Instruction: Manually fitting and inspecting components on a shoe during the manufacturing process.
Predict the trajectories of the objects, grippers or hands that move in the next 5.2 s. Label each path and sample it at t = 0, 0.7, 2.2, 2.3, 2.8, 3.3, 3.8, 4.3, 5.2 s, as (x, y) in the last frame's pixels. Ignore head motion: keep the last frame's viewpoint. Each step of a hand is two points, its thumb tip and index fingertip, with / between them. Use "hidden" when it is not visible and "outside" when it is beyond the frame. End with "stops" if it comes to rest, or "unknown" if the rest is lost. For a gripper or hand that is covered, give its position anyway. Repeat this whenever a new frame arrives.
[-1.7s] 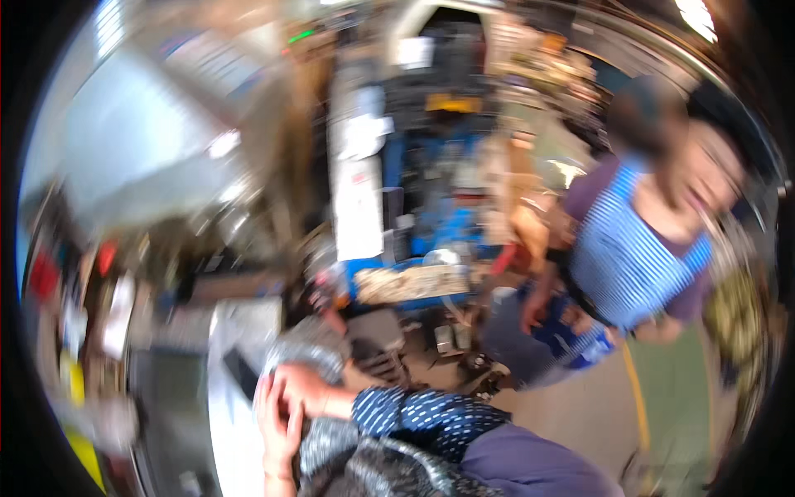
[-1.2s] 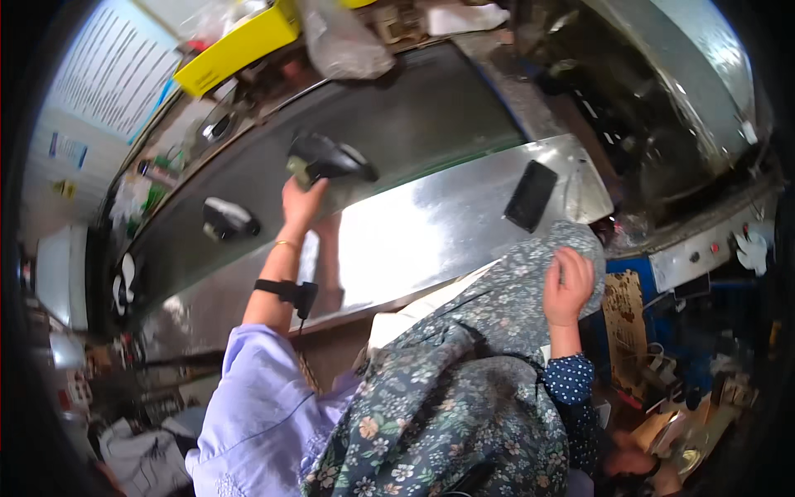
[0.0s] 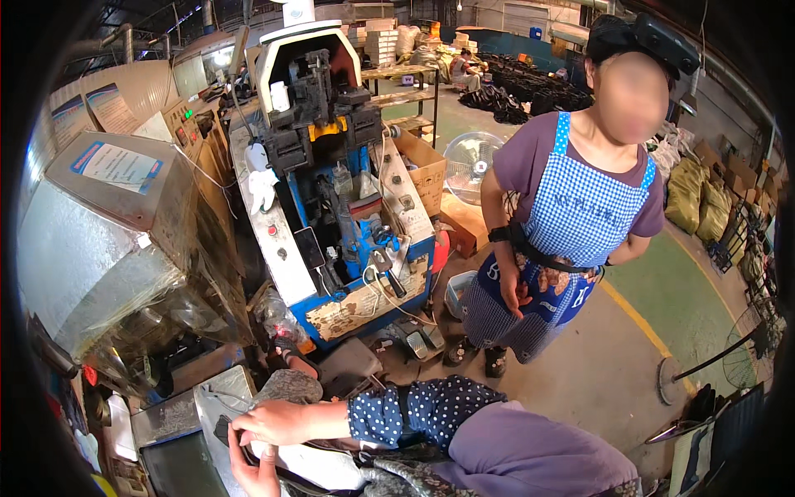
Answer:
black shoe with white insole: (313, 467) (309, 459) (296, 465) (294, 466) (289, 459) (303, 464) (304, 468) (303, 465) outside
left hand: (271, 447)/(239, 425) (271, 445)/(233, 427) (254, 447)/(262, 455) (254, 447)/(260, 456) (259, 464)/(258, 449) (236, 420)/(255, 417) (270, 434)/(257, 415) (286, 440)/(261, 416) outside
right hand: (252, 448)/(244, 433) (258, 441)/(249, 426) (300, 459)/(292, 429) (299, 461)/(290, 428) (310, 459)/(289, 424) (256, 397)/(248, 414) (262, 427)/(258, 434) (269, 429)/(249, 423) (263, 465)/(253, 462)

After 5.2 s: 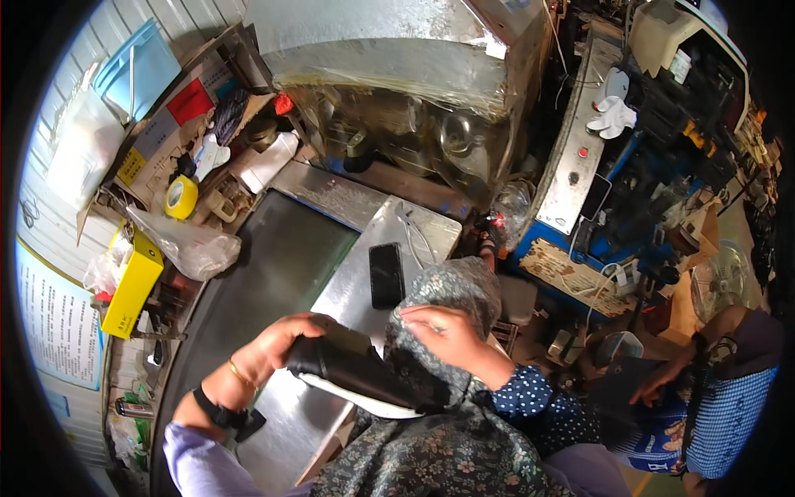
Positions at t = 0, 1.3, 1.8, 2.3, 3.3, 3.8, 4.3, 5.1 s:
black shoe with white insole: (360, 373) (374, 159) stops
left hand: (323, 326)/(340, 323) (458, 340)/(459, 326) (462, 348)/(461, 331) (461, 351)/(459, 331) (459, 350)/(459, 332) (459, 349)/(459, 332) (461, 345)/(460, 332) (238, 355)/(223, 366)

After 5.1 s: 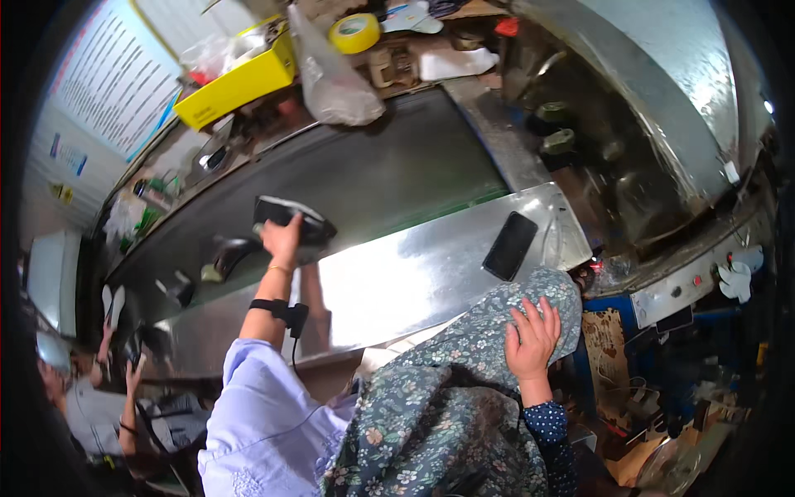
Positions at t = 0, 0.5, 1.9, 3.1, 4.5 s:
black shoe with white insole: (294, 221) hidden (546, 388) (527, 385) (520, 365)
left hand: (304, 218)/(279, 217) (433, 185)/(414, 158) (568, 365)/(591, 325) (566, 353)/(583, 324) (487, 389)/(515, 321)
right hand: (510, 326)/(514, 313) (500, 309)/(508, 296) (601, 348)/(594, 351) (574, 376)/(552, 366) (528, 367)/(555, 349)

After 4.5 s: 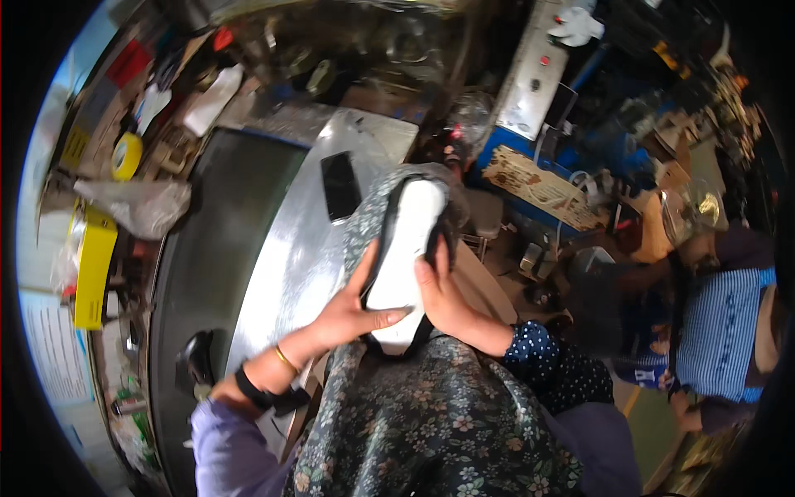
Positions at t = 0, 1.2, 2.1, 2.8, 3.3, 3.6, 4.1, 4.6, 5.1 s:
black shoe with white insole: (407, 263) (412, 297) (428, 319) (438, 300) (436, 302) (437, 306) (434, 303) (422, 283) (389, 259)
metal pliers: (370, 137) (401, 94) (499, 299) (461, 324) (457, 335) (477, 343) (484, 302) (382, 137) (390, 136)
left hand: (396, 307)/(368, 236) (355, 320)/(370, 292) (420, 349)/(411, 298) (417, 332)/(410, 293) (434, 309)/(424, 282) (432, 325)/(411, 284) (421, 349)/(401, 289) (397, 342)/(392, 297) (374, 168)/(395, 163)
right hand: (412, 259)/(431, 223) (405, 133)/(407, 136) (509, 333)/(510, 329) (480, 348)/(488, 333) (477, 348)/(489, 336) (483, 365)/(490, 354) (474, 310)/(490, 306) (393, 147)/(394, 135) (418, 168)/(390, 172)

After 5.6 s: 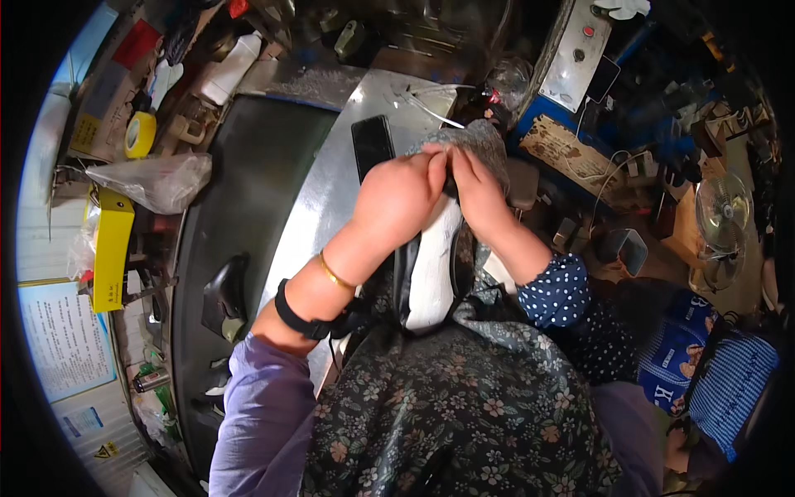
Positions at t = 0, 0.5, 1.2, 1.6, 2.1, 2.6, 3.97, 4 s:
black shoe with white insole: (431, 255) (427, 249) (538, 266) (497, 208) (431, 49) stops
black shoe with white insole: (226, 296) (226, 296) (226, 296) (226, 296) (241, 266) hidden (478, 260) (479, 257)
left hand: (439, 171)/(431, 168) (428, 205)/(427, 165) (531, 319)/(558, 252) (351, 231)/(348, 216) (233, 253)/(213, 261) (250, 244)/(222, 231) (460, 184)/(456, 173) (463, 183)/(458, 173)
right hand: (450, 151)/(437, 140) (438, 177)/(415, 150) (563, 231)/(525, 193) (569, 199)/(548, 182) (393, 124)/(384, 117) (470, 235)/(464, 227) (483, 198)/(488, 160) (485, 196)/(491, 159)

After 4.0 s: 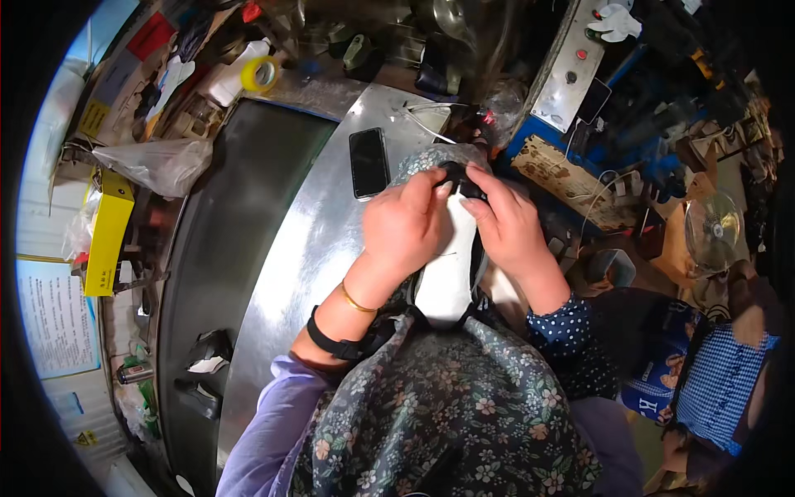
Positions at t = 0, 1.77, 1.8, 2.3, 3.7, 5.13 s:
black shoe with white insole: (446, 246) hidden hidden (422, 205) (435, 259) (468, 276)
yellow tape roll: (260, 75) (194, 74) (180, 89) (87, 215) hidden hidden
left hand: (443, 189)/(439, 180) (216, 101)/(192, 93) (197, 117)/(173, 110) (97, 227)/(78, 225) (468, 186)/(462, 177) (448, 234)/(429, 165)
right hand: (464, 202)/(470, 168) (487, 201)/(488, 155) (485, 195)/(487, 153) (485, 178)/(491, 145) (497, 209)/(493, 167) (449, 198)/(449, 190)

